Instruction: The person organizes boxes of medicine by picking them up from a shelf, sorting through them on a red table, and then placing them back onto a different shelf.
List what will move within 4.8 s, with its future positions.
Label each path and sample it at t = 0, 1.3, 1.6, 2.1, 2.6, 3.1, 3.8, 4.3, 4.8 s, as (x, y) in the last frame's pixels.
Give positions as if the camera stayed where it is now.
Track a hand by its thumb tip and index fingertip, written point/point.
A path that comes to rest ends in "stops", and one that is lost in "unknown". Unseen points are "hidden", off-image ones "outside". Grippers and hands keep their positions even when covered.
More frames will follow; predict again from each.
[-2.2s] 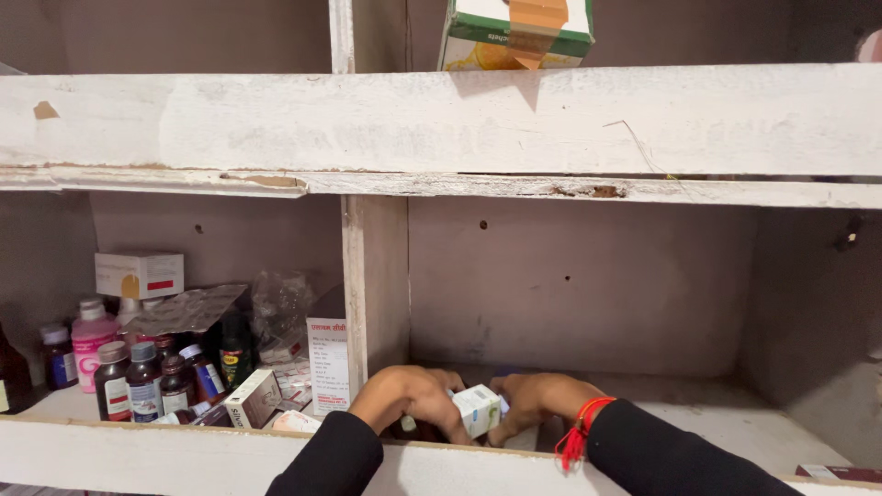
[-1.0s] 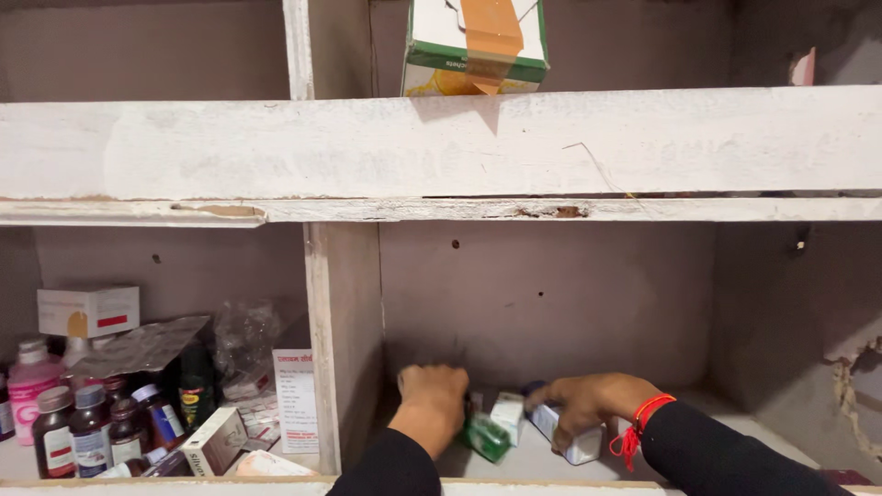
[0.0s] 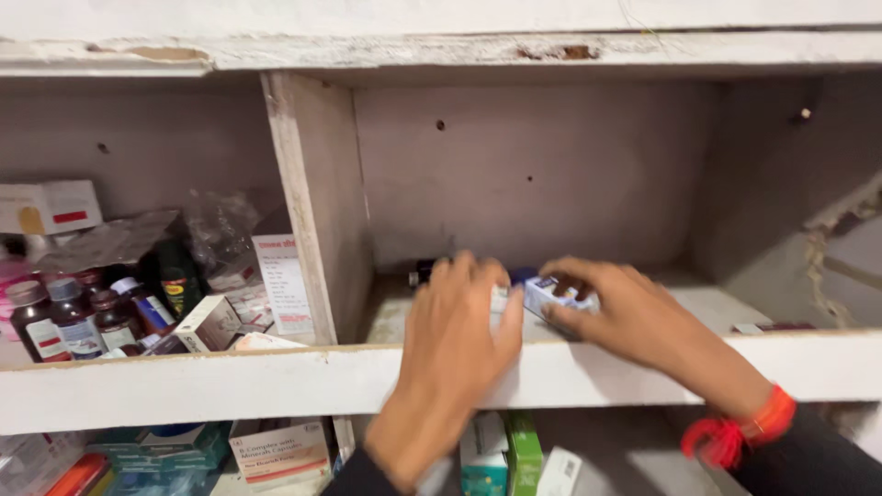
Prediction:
white and teal Aptivate box: (484, 457) (503, 459) (503, 459) (505, 447) (525, 480) hidden hidden hidden hidden
green medicine box: (525, 455) (525, 455) (543, 451) (539, 443) (569, 463) outside hidden hidden hidden
small white and red box: (558, 474) (573, 483) (566, 470) (576, 464) (610, 478) outside hidden hidden hidden
left hand: (513, 298)/(495, 288) outside/(484, 444) outside/(484, 440) outside/(493, 449) outside/(489, 449) unknown
right hand: (542, 305)/(541, 268) (552, 490)/(603, 449) (545, 474)/(579, 465) outside/(563, 451) outside/(575, 449) outside unknown

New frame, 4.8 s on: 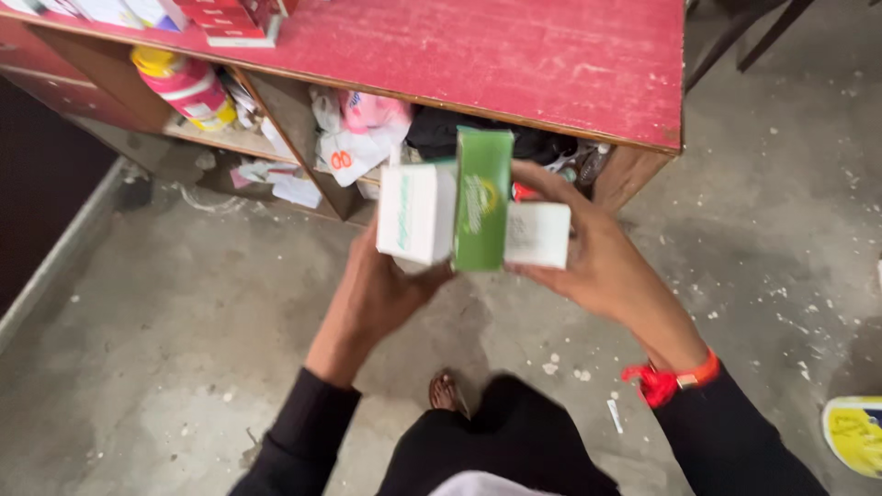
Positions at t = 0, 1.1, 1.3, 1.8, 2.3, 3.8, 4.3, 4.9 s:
white and teal Aptivate box: (415, 214) (358, 101) (351, 83) (357, 111) (349, 103) hidden (330, 43) (336, 53)
green medicine box: (482, 200) (383, 94) (379, 98) (372, 108) (368, 98) (348, 42) (343, 40) (354, 47)
small white and red box: (536, 233) (379, 73) (367, 70) (364, 73) (359, 61) (353, 59) (321, 66) (313, 81)
cream One Scoop box: hidden (318, 103) (318, 103) (298, 94) (302, 101) (288, 55) stops
left hand: (461, 270)/(431, 194) (360, 125)/(339, 82) (345, 119)/(331, 68) (334, 131)/(331, 74) (333, 128)/(335, 69) (357, 93)/(365, 24) (344, 88)/(355, 28) (353, 92)/(360, 42)
right hand: (504, 270)/(510, 170) (396, 137)/(401, 93) (385, 137)/(395, 101) (381, 147)/(391, 110) (377, 136)/(385, 103) (380, 132)/(393, 103) (350, 141)/(370, 125) (346, 149)/(361, 139)

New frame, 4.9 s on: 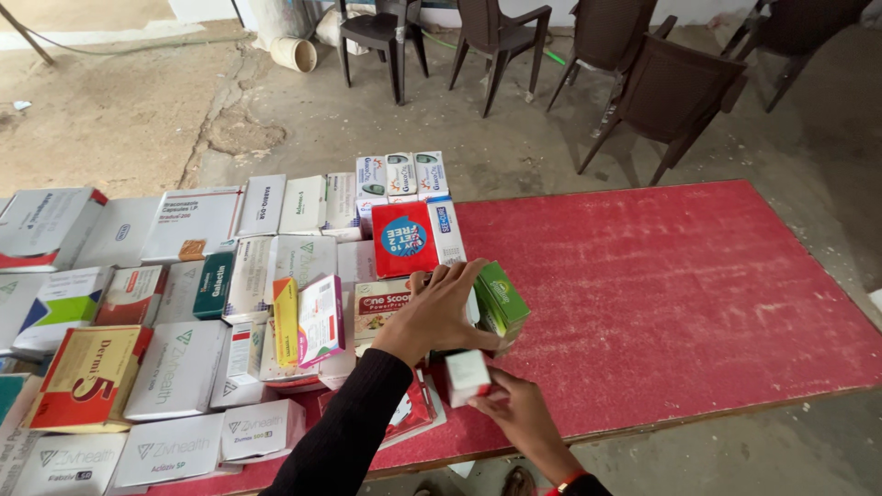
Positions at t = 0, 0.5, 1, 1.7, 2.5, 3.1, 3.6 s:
white and teal Aptivate box: (473, 309) hidden hidden (514, 288) hidden hidden hidden
green medicine box: (500, 302) (503, 306) (496, 316) (561, 301) hidden hidden hidden
left hand: (495, 352)/(479, 265) (513, 350)/(482, 278) (501, 360)/(492, 268) (738, 256)/(700, 217) unknown
right hand: (466, 399)/(471, 368) (475, 405)/(491, 372) (483, 381)/(486, 337) outside unknown

